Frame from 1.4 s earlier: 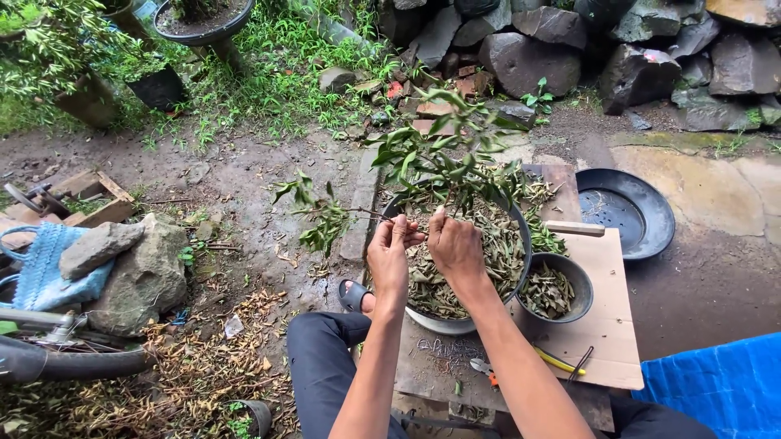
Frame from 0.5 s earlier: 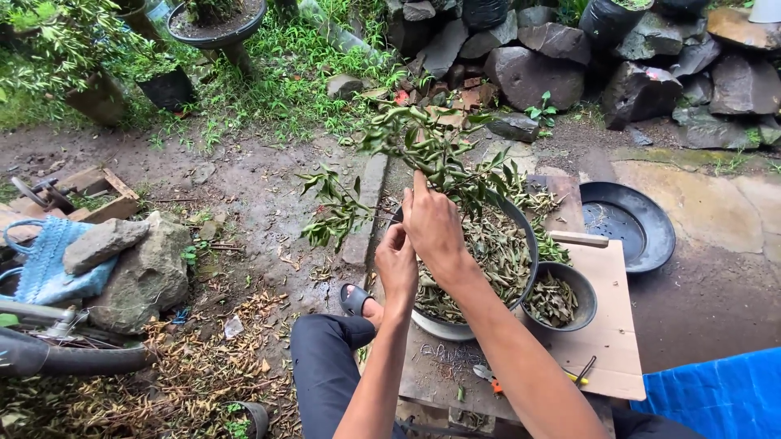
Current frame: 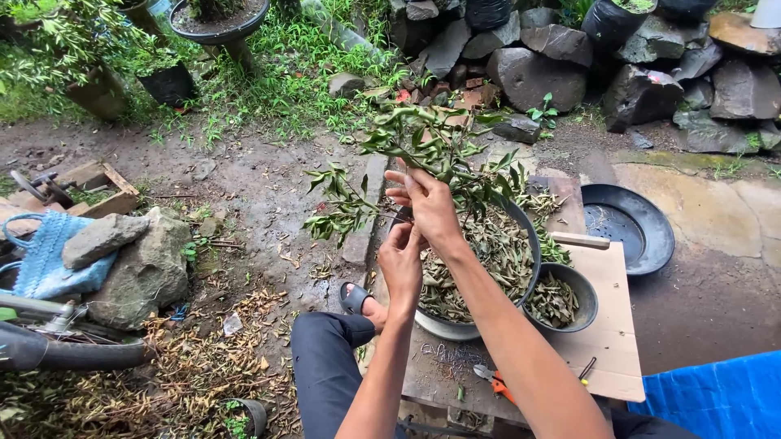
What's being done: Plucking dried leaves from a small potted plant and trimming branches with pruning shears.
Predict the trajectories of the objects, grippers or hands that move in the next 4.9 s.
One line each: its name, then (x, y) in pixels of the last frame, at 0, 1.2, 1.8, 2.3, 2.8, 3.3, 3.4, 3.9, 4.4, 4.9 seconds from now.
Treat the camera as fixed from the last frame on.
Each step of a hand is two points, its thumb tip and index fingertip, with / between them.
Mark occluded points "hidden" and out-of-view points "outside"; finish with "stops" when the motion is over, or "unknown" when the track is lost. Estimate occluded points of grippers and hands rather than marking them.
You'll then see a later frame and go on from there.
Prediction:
thin metal wire: (400, 207) (426, 208) (447, 218) (425, 250) (412, 247) (424, 227) (421, 225) (419, 224) (417, 223) (413, 218)
left hand: (421, 223)/(424, 227) (430, 219)/(432, 226) (437, 234)/(437, 226) (429, 239)/(426, 229) (391, 284)/(392, 270) (423, 229)/(428, 230) (424, 229)/(430, 229) (405, 224)/(413, 222) (409, 214)/(407, 215) (428, 221)/(413, 217)
right hand: (409, 177)/(396, 159) (447, 194)/(441, 193) (469, 209)/(465, 203) (422, 283)/(416, 280) (388, 282)/(382, 268) (434, 242)/(431, 226) (433, 241)/(430, 226) (434, 236)/(428, 229) stops

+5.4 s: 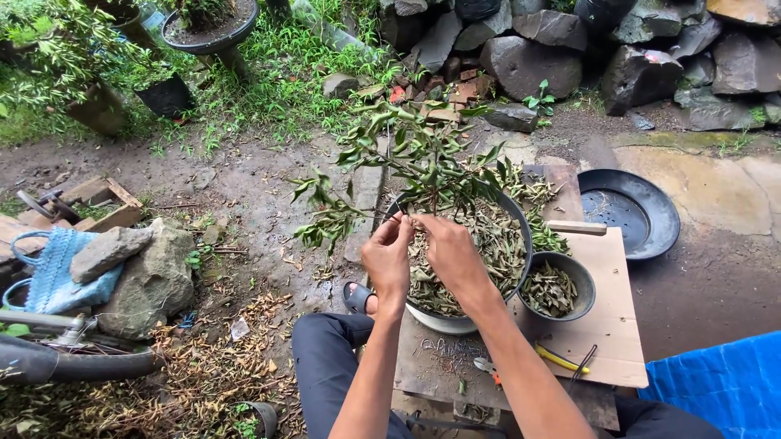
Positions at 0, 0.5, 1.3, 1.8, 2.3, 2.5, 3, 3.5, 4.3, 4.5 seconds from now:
thin metal wire: (403, 211) (384, 201) (415, 227) (392, 253) (404, 225) (401, 223) (396, 219) (398, 222) (379, 203) (382, 204)
left hand: (410, 220)/(403, 214) (409, 220)/(403, 214) (412, 227)/(412, 221) (402, 236)/(405, 231) (391, 227)/(404, 227) (388, 223)/(397, 223) (392, 216)/(391, 219) (390, 221)/(378, 237) (404, 221)/(395, 217) (401, 221)/(393, 215)
right hand: (429, 231)/(412, 219) (367, 186)/(373, 187) (427, 234)/(419, 231) (378, 296)/(362, 277) (415, 233)/(406, 218) (412, 235)/(403, 219) (415, 233)/(404, 225) (418, 234)/(404, 225) (419, 233)/(403, 224) (413, 213)/(402, 205)

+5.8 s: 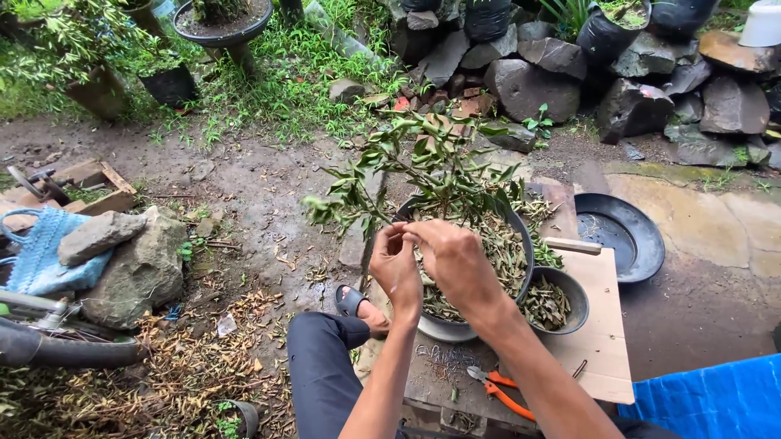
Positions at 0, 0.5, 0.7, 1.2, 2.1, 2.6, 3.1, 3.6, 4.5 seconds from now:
thin metal wire: (404, 232) (407, 216) (404, 213) (401, 216) (398, 218) (398, 216) (388, 200) (406, 204) (395, 212)
left hand: (412, 228)/(407, 224) (407, 224)/(407, 219) (401, 223)/(406, 217) (400, 223)/(395, 214) (392, 217)/(397, 213) (396, 211)/(399, 217) (397, 211)/(406, 222) (404, 208)/(403, 215) (401, 223)/(391, 209)
right hand: (416, 236)/(404, 233) (423, 228)/(410, 212) (418, 234)/(410, 215) (411, 229)/(408, 221) (411, 230)/(407, 222) (411, 233)/(406, 228) (391, 197)/(384, 192) (417, 197)/(411, 198) (413, 239)/(394, 217)

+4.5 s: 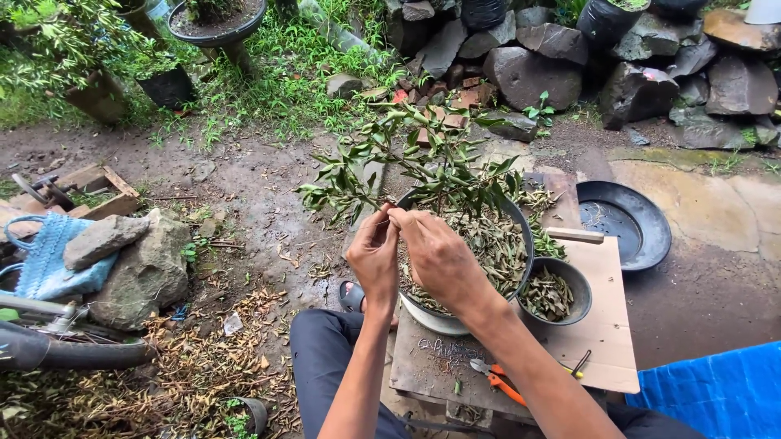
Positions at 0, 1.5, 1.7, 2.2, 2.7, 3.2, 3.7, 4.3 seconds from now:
thin metal wire: (389, 209) (391, 209) (392, 202) (376, 189) (382, 260) (388, 209) stops
left hand: (395, 219)/(386, 205) (394, 210)/(394, 206) (399, 211)/(398, 209) (392, 212)/(390, 207) (405, 224)/(396, 213) (384, 217)/(398, 219) (376, 209)/(376, 209) (386, 213)/(382, 202)
right hand: (407, 235)/(387, 213) (402, 224)/(394, 217) (411, 204)/(392, 195) (380, 158)/(373, 156) (383, 275)/(377, 258) (405, 218)/(398, 203) (402, 220)/(396, 212) (401, 222)/(394, 214)

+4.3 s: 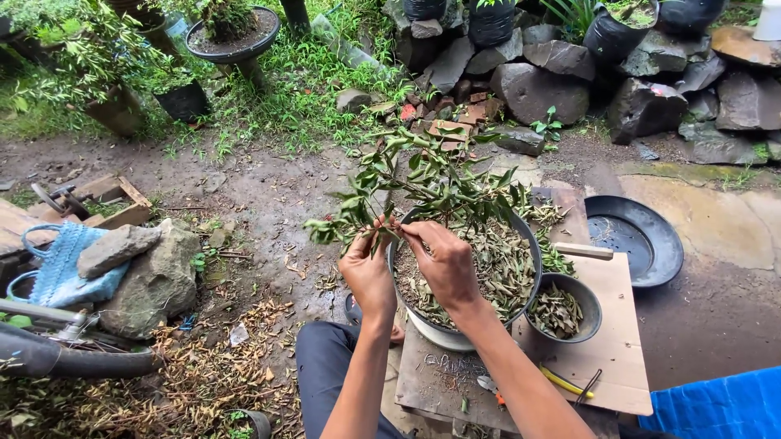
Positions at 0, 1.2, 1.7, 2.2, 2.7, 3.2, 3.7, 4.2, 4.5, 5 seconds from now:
thin metal wire: (395, 226) (390, 232) (376, 282) (389, 228) (389, 225) (386, 226) (377, 208) (385, 263) (384, 251) (380, 236)
left hand: (392, 228)/(388, 216) (397, 231)/(391, 224) (379, 249)/(384, 231) (386, 230)/(394, 224) (369, 219)/(368, 219) (383, 225)/(377, 218) (390, 228)/(390, 224) (387, 238)/(384, 232) (385, 249)/(386, 237) (394, 243)/(388, 234)
right hand: (407, 237)/(401, 229) (398, 223)/(389, 226) (390, 289)/(374, 273) (404, 231)/(395, 225) (403, 236)/(396, 227) (397, 235)/(392, 226) (368, 191)/(363, 186) (381, 265)/(375, 257) (382, 281)/(380, 261) (391, 244)/(383, 228)

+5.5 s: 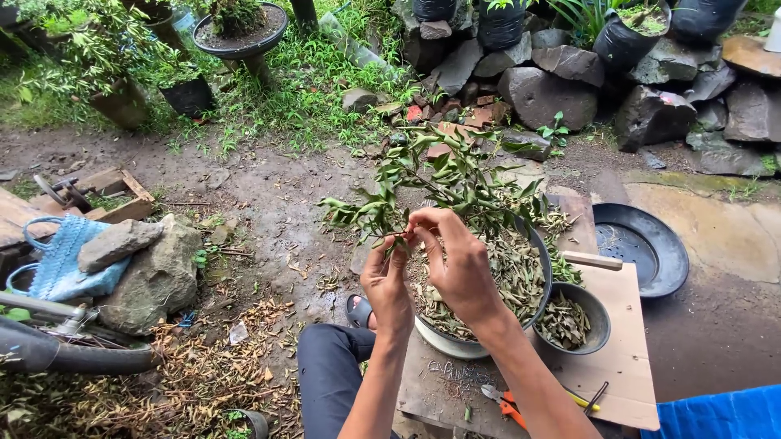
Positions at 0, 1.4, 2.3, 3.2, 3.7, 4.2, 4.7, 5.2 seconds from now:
thin metal wire: (404, 232) (400, 232) (397, 232) (407, 233) (407, 243) (413, 240) (414, 234) (401, 264)
left hand: (404, 247)/(401, 236) (396, 236)/(384, 224) (393, 242)/(402, 236) (394, 236)/(400, 237) (408, 253)/(397, 246) (404, 245)/(394, 236) (404, 246)/(385, 226) (393, 254)/(388, 233)
right hand: (421, 230)/(409, 217) (406, 242)/(401, 238) (421, 240)/(389, 220) (423, 230)/(417, 233) (428, 231)/(423, 229) (439, 239)/(432, 246) (444, 227)/(434, 237) (385, 283)/(400, 272)

